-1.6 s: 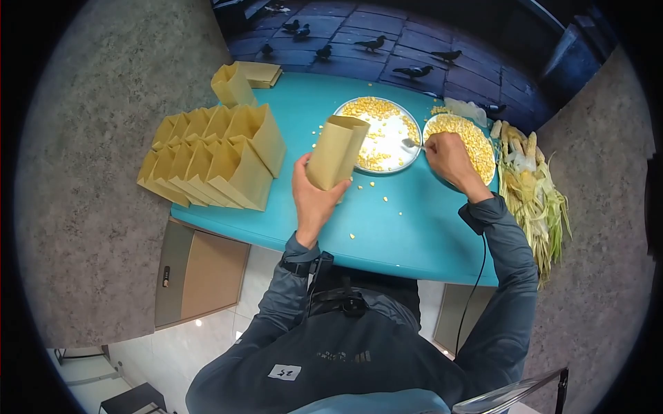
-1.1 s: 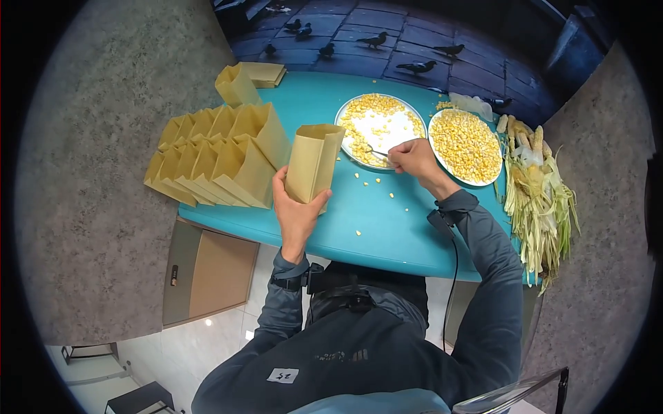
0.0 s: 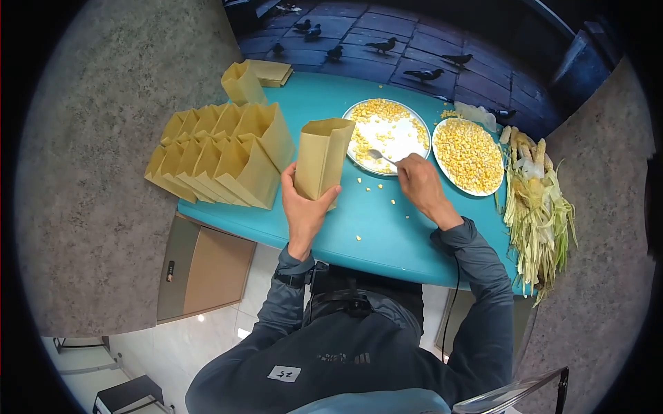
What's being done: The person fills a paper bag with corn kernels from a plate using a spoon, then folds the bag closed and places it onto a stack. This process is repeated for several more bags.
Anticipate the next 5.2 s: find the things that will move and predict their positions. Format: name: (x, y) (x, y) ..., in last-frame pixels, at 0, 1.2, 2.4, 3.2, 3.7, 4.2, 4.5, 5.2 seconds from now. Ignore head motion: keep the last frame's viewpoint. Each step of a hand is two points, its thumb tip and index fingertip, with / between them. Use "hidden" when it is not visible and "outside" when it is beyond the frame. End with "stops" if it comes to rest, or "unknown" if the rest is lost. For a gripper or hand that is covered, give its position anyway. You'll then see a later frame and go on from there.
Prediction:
brown paper bag: (322, 159) (319, 172) (350, 157) (332, 171) (302, 178) (279, 178) (271, 178) (271, 178)
brown paper bag: (243, 84) (243, 84) (243, 84) (243, 84) (243, 84) (243, 84) (243, 84) (304, 81)
metal spoon: (384, 158) (388, 119) (382, 118) (403, 154) stops
left hand: (338, 188)/(302, 163) (332, 200)/(295, 171) (356, 188)/(323, 159) (339, 205)/(311, 167) (309, 197)/(267, 167) (275, 209)/(259, 200) (262, 215)/(250, 214) (332, 219)/(310, 204)
right hand: (403, 170)/(399, 167) (409, 122)/(402, 121) (414, 133)/(407, 129) (345, 215)/(344, 176) (298, 214)/(293, 180) (300, 216)/(300, 166) (300, 131)/(295, 113) (310, 71)/(317, 67)

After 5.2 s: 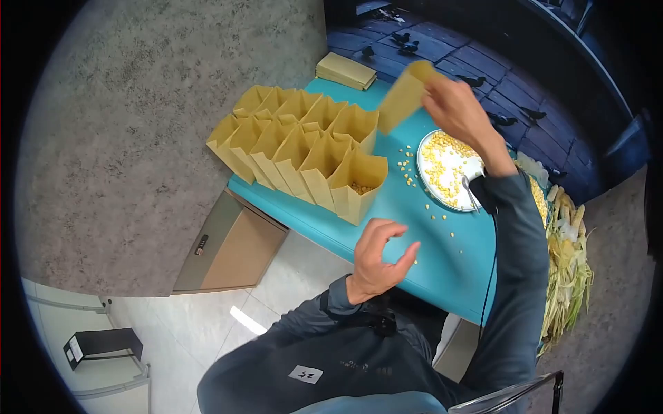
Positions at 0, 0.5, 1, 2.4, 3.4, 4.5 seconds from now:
brown paper bag: (405, 97) (442, 204) (417, 225) (401, 220) (399, 229) (410, 215)
metal spoon: (469, 191) (469, 191) (469, 191) (474, 185) (469, 146) (459, 170)
left hand: (415, 244)/(403, 227) (442, 251)/(425, 179) (423, 272)/(409, 208) (414, 250)/(395, 198) (410, 258)/(390, 210) (419, 248)/(402, 204)
right hand: (427, 95)/(433, 93) (477, 231)/(482, 223) (483, 253)/(489, 238) (491, 193)/(490, 191) (486, 160)/(484, 155) (473, 179)/(470, 181)

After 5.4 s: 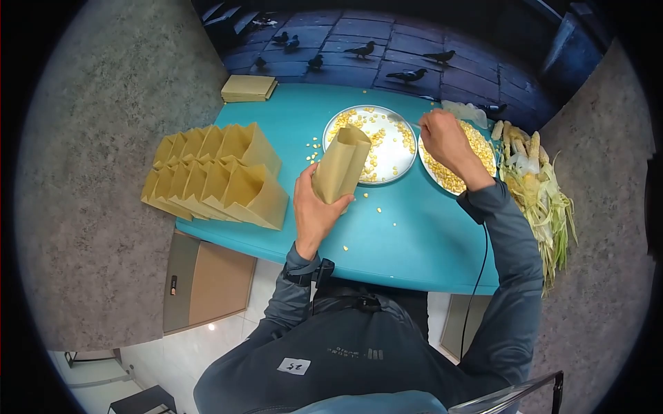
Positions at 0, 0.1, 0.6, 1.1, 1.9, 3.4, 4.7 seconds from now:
brown paper bag: (341, 165) (335, 169) (327, 186) (340, 172) (328, 183) (343, 168) (320, 194)
metal spoon: (410, 122) (408, 131) (376, 155) (381, 135) (387, 121) (374, 139) (397, 180)
left hand: (350, 197)/(317, 164) (346, 201)/(313, 169) (337, 218)/(303, 187) (345, 203)/(312, 171) (337, 217)/(306, 185) (349, 199)/(320, 168) (339, 222)/(306, 196)
right hand: (427, 124)/(423, 120) (423, 135)/(422, 134) (395, 158)/(392, 163) (408, 143)/(404, 144) (409, 121)/(408, 120) (399, 149)/(397, 147) (418, 197)/(419, 192)

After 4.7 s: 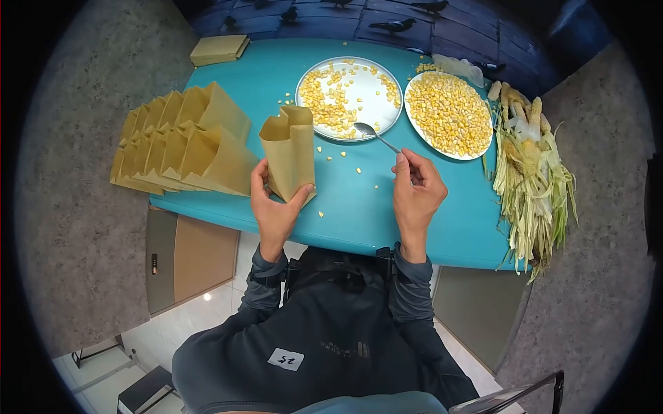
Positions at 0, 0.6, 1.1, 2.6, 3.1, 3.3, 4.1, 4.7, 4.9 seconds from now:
brown paper bag: (289, 154) (281, 150) (282, 154) (281, 155) (281, 156) (288, 152) (307, 130) (274, 160) (283, 158)
metal spoon: (377, 137) (378, 102) (352, 113) (352, 81) (343, 105) (339, 110) (346, 63) (336, 107) (319, 112)
left hand: (311, 186)/(274, 158) (300, 185)/(262, 157) (298, 190)/(259, 160) (299, 192)/(261, 161) (297, 192)/(259, 161) (301, 189)/(264, 157) (316, 167)/(280, 135) (299, 193)/(258, 167) (303, 192)/(263, 164)
right hand: (402, 157)/(403, 151) (399, 106)/(401, 101) (370, 116)/(369, 116) (371, 81)/(370, 81) (366, 107)/(362, 106) (359, 112)/(357, 111) (377, 82)/(373, 78) (352, 113)/(348, 113) (341, 114)/(337, 113)

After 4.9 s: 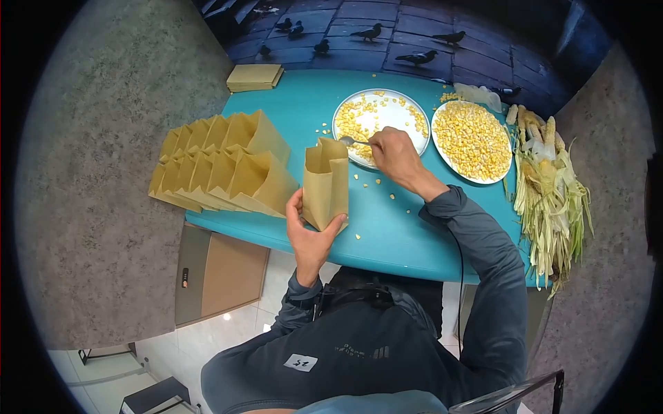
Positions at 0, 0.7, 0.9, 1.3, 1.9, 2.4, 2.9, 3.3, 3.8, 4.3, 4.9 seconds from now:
brown paper bag: (325, 184) (320, 186) (327, 183) (335, 168) (330, 159) (325, 184) (345, 160) (346, 156) (329, 182) (340, 165) (340, 162)
metal spoon: (356, 142) (374, 124) (377, 140) (386, 112) (419, 144) (378, 145) (393, 107) (416, 115) (375, 137) (386, 105) (410, 116)
left hand: (343, 216)/(307, 189) (337, 217)/(300, 190) (342, 215)/(305, 187) (343, 201)/(309, 172) (343, 193)/(309, 166) (340, 217)/(305, 188) (352, 194)/(319, 164) (356, 191)/(323, 161) (341, 213)/(303, 184) (349, 198)/(313, 168) (352, 196)/(315, 167)
right hand: (377, 144)/(373, 143) (395, 121)/(391, 119) (394, 138)/(393, 140) (407, 114)/(405, 115) (434, 137)/(432, 138) (394, 143)/(396, 144) (418, 112)/(416, 111) (433, 119)/(430, 120) (391, 133)/(394, 135) (410, 105)/(408, 105) (428, 115)/(426, 115)

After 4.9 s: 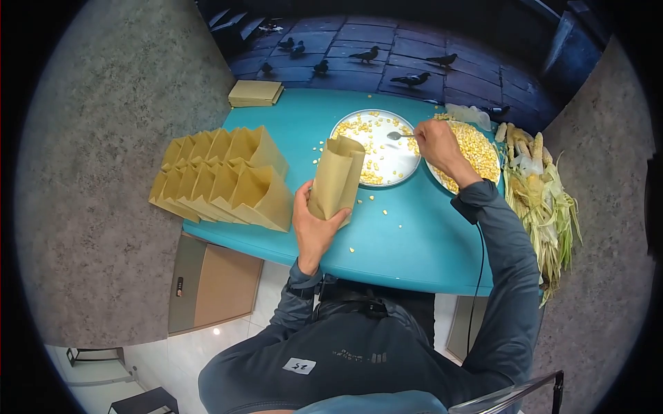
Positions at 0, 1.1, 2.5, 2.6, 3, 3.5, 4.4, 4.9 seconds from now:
brown paper bag: (337, 178) (331, 190) (322, 204) (322, 203) (323, 205) (323, 202) (348, 173) (323, 205)
metal spoon: (403, 136) (379, 150) (375, 114) (376, 116) (380, 126) (368, 165) (395, 130) (384, 171)
left hand: (347, 210)/(313, 182) (340, 220)/(306, 191) (335, 234)/(302, 206) (336, 235)/(304, 206) (337, 236)/(304, 207) (336, 234)/(302, 205) (359, 205)/(326, 176) (346, 234)/(303, 208)
right hand: (420, 135)/(418, 135) (398, 149)/(397, 150) (393, 119)/(386, 118) (395, 116)/(391, 117) (404, 127)/(396, 125) (387, 166)/(383, 168) (420, 151)/(418, 142) (405, 172)/(402, 172)

